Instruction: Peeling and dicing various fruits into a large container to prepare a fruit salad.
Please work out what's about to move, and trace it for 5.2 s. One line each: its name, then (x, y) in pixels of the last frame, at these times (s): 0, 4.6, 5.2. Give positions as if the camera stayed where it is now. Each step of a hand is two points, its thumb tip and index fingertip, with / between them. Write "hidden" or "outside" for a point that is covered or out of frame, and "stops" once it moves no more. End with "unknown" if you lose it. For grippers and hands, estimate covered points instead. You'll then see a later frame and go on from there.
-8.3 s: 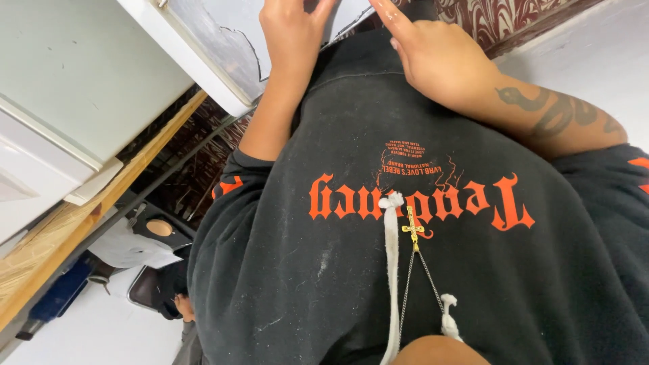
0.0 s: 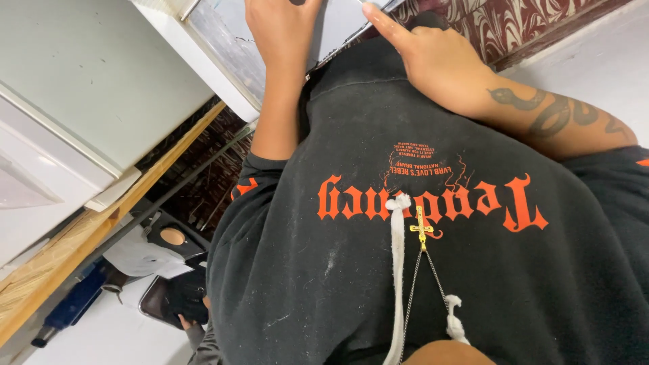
black-handled kitchen knife: hidden (474, 9) outside
right hand: (417, 50)/(367, 7) (494, 55)/outside (464, 11)/outside

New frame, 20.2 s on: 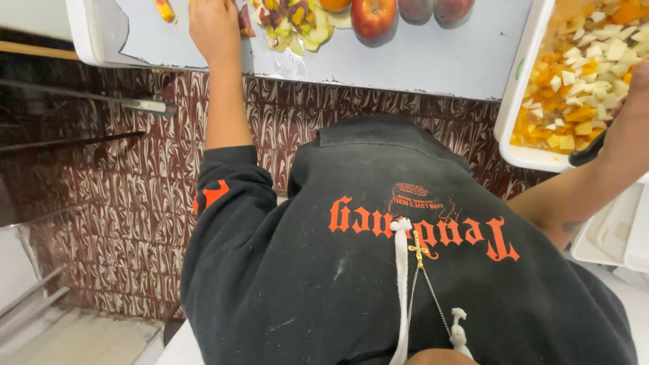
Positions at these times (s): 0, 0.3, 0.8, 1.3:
black-handled kitchen knife: hidden (602, 154) (644, 100) outside
yellow peach piece: hidden outside (521, 51) outside
left hand: (221, 2)/(219, 10) (208, 7)/(204, 5) (509, 60)/(510, 38) outside

